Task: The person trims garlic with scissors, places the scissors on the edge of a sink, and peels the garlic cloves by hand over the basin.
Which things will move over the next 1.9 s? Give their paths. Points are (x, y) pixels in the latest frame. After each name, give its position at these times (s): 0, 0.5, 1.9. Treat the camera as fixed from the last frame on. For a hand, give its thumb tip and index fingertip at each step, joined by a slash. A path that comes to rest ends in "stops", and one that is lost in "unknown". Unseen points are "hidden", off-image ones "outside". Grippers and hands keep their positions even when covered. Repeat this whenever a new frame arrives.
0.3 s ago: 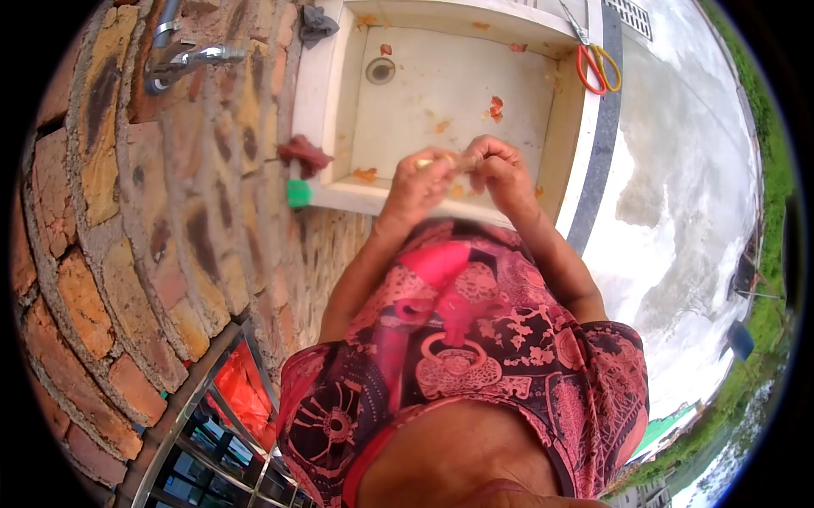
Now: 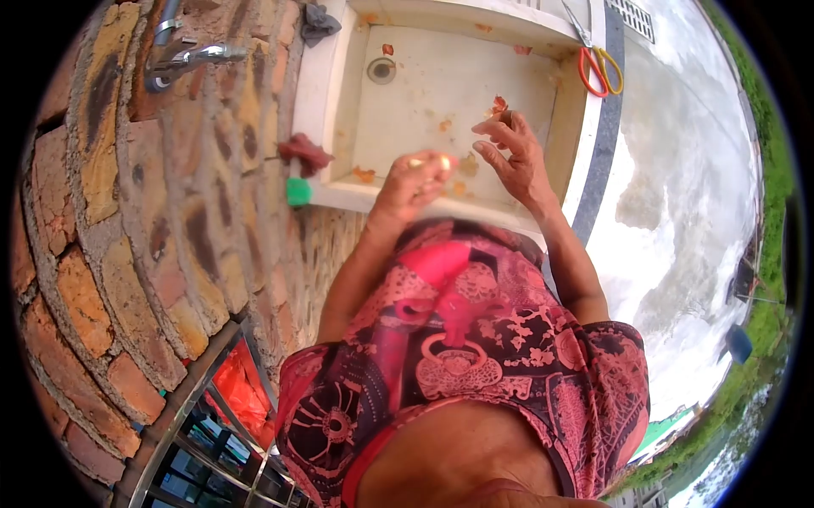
peeled garlic cloves: (432, 163) (417, 166) (405, 212)
left hand: (437, 160)/(450, 162) (436, 167)/(439, 176) (406, 183)/(408, 201)
right hand: (481, 138)/(486, 127) (453, 170)/(454, 164) (403, 72)/(397, 61)

